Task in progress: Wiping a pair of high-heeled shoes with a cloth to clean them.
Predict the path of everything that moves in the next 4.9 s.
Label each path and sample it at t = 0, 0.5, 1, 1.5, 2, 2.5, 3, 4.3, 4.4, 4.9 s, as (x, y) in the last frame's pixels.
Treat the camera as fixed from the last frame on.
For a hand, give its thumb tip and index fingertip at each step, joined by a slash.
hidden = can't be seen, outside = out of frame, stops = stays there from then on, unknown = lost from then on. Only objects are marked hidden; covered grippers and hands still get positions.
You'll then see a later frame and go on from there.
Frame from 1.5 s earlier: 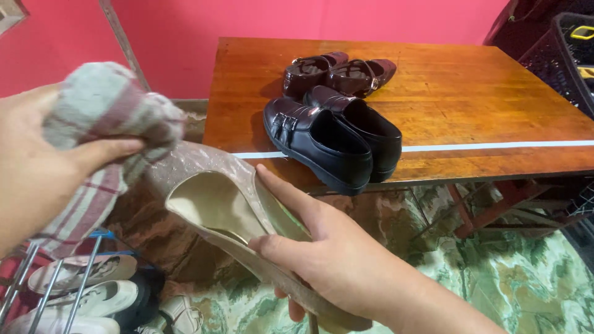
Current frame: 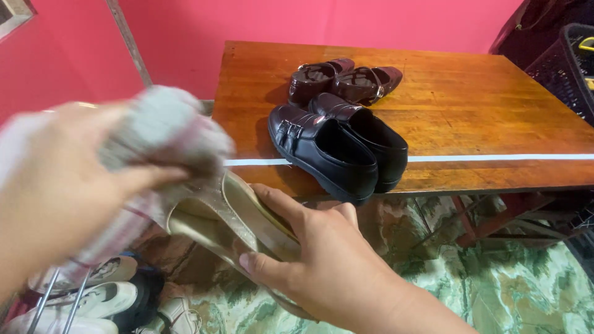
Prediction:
glittery beige slingback high-heeled shoe: (237, 227) (245, 222) (246, 224) (253, 221) (260, 210) (255, 205) (252, 202) (256, 180) (251, 177) (265, 177)
grey and maroon plaid cloth: (153, 158) (166, 153) (127, 166) (122, 174) (128, 161) (120, 169) (124, 179) (109, 139) (106, 141) (114, 142)
left hand: (165, 181)/(164, 134) (169, 183)/(182, 131) (157, 176)/(142, 140) (152, 173)/(134, 140) (156, 167)/(138, 128) (149, 168)/(127, 133) (151, 177)/(120, 136) (106, 121)/(120, 107) (103, 112)/(109, 106) (148, 140)/(120, 112)
right hand: (249, 266)/(258, 196) (257, 259)/(266, 202) (257, 257)/(260, 205) (265, 250)/(269, 203) (280, 230)/(277, 194) (278, 220)/(271, 193) (273, 217)/(266, 195) (297, 163)/(241, 193) (297, 161)/(237, 193) (304, 151)/(253, 180)

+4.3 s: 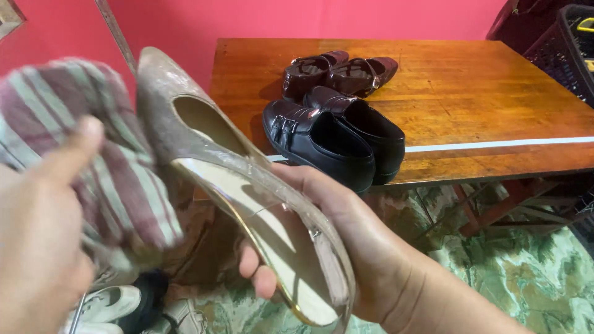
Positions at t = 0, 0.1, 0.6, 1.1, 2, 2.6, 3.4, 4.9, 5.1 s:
glittery beige slingback high-heeled shoe: (243, 186) (238, 182) (253, 182) (242, 200) (234, 213) (243, 191) (253, 172) (276, 161) (260, 149)
grey and maroon plaid cloth: (93, 148) (89, 150) (96, 152) (69, 178) (177, 202) (204, 222) (215, 205) (201, 255) (236, 267)
left hand: (88, 130)/(104, 115) (84, 121)/(92, 115) (132, 148)/(102, 121) (87, 163)/(92, 166) (142, 252)/(171, 179) (162, 275)/(198, 191) (175, 261)/(208, 177) (186, 240)/(200, 200) (275, 245)/(285, 207)
right hand: (285, 167)/(228, 199) (285, 165)/(224, 199) (291, 155)/(240, 185) (279, 177)/(238, 203) (264, 198)/(240, 171) (290, 162)/(238, 152) (313, 144)/(251, 121) (307, 158)/(263, 166) (299, 167)/(256, 180)

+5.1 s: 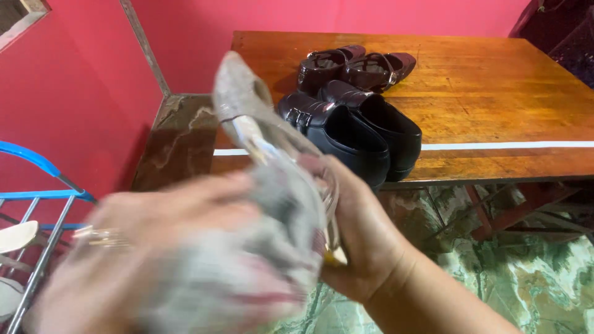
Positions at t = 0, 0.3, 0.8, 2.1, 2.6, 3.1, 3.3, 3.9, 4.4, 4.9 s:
glittery beige slingback high-heeled shoe: (274, 139) (254, 169) (242, 179) (250, 199) (239, 212) (237, 213) (248, 217) (238, 221) (231, 222) (233, 233)
grey and maroon plaid cloth: (246, 255) (108, 132) (90, 100) (112, 151) (95, 131) (86, 135) (94, 156) (80, 132) (76, 138) (81, 159)
left hand: (286, 235)/(295, 199) (207, 176)/(231, 188) (106, 111)/(112, 108) (141, 135)/(112, 128) (121, 142)/(109, 103) (104, 141)/(102, 148) (114, 161)/(93, 160) (101, 126)/(119, 110) (115, 156)/(107, 182) (105, 163)/(107, 147)
right hand: (313, 158)/(269, 170) (286, 179)/(250, 184) (275, 201)/(242, 206) (272, 222)/(252, 213) (262, 243)/(237, 210) (266, 247)/(244, 204) (271, 247)/(255, 204) (267, 259)/(252, 204) (264, 257)/(254, 199) (259, 269)/(249, 203)

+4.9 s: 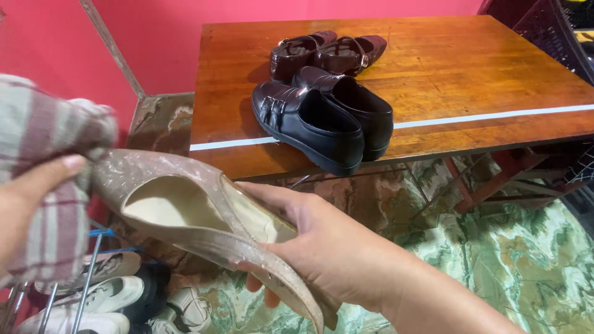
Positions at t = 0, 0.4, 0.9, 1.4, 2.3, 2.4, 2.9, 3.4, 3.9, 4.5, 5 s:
glittery beige slingback high-heeled shoe: (213, 227) (216, 229) (214, 210) (213, 216) (227, 222) (243, 238) (251, 230) (238, 210) (232, 213) (241, 208) (243, 213)
grey and maroon plaid cloth: (51, 167) (57, 169) (69, 167) (71, 186) (142, 205) (197, 208) (206, 190) (151, 171) (105, 189) (172, 159) (157, 171)
left hand: (78, 169)/(79, 153) (80, 165)/(88, 165) (90, 159)/(72, 174) (100, 186)/(68, 162) (161, 219)/(144, 166) (180, 240)/(174, 180) (200, 217)/(196, 167) (173, 188)/(159, 138) (134, 182)/(128, 147) (176, 176)/(170, 117) (172, 181)/(164, 133)
right hand: (240, 259)/(229, 197) (252, 259)/(237, 233) (253, 246)/(241, 202) (250, 244)/(232, 214) (258, 249)/(242, 225) (259, 248)/(249, 231) (263, 241)/(255, 221) (262, 240)/(253, 211) (264, 244)/(246, 208) (272, 243)/(259, 193) (266, 240)/(253, 206)

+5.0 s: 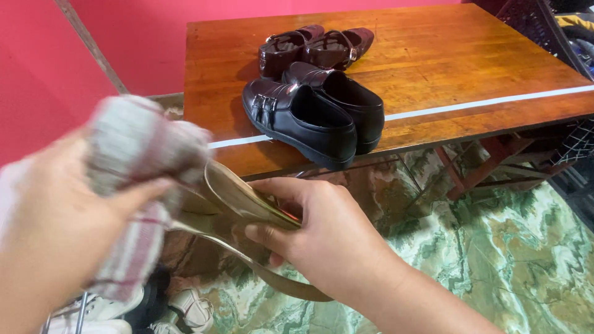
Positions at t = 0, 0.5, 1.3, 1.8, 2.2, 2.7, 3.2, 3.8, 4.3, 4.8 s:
glittery beige slingback high-heeled shoe: (230, 213) (230, 221) (207, 195) (198, 191) (205, 194) (212, 181) (219, 179) (219, 150) (204, 157) (200, 170)
grey and maroon plaid cloth: (139, 176) (159, 190) (53, 190) (54, 187) (72, 175) (60, 156) (66, 139) (53, 130) (36, 130) (29, 124)
left hand: (156, 186)/(144, 138) (160, 205)/(147, 150) (80, 175)/(59, 184) (84, 176)/(83, 179) (103, 166)/(80, 145) (85, 146)/(82, 150) (90, 132)/(74, 122) (96, 160)/(75, 134) (52, 121)/(65, 101) (42, 120)/(68, 92)
right hand: (254, 239)/(240, 206) (249, 246)/(232, 214) (243, 223)/(224, 182) (235, 221)/(219, 183) (237, 221)/(216, 186) (240, 196)/(225, 160) (237, 180)/(232, 142) (253, 148)/(223, 153) (242, 158)/(211, 159) (234, 171)/(209, 167)

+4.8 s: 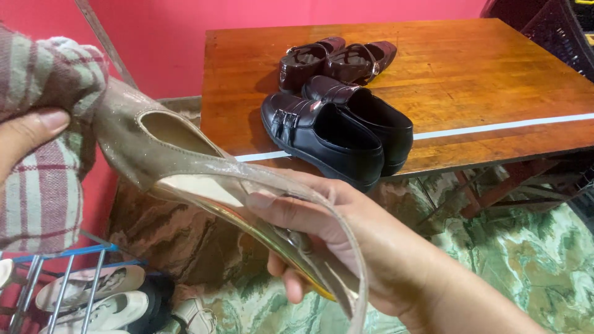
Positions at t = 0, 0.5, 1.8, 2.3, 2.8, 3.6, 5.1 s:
glittery beige slingback high-heeled shoe: (223, 190) (230, 201) (227, 216) (220, 202) (212, 204) (226, 209) (242, 204)
grey and maroon plaid cloth: (48, 130) (59, 116) (50, 171) (47, 171) (64, 162) (140, 177) (124, 184)
left hand: (61, 127)/(87, 98) (75, 131)/(95, 127) (76, 169)/(101, 168) (77, 172)/(91, 154) (93, 166)/(54, 108) (151, 194)/(145, 136) (145, 199)/(134, 150)
right hand: (260, 195)/(229, 184) (259, 218)/(248, 187) (263, 253)/(252, 200) (272, 233)/(257, 216) (259, 232)/(257, 215) (245, 232)/(264, 222) (276, 227)/(257, 194)

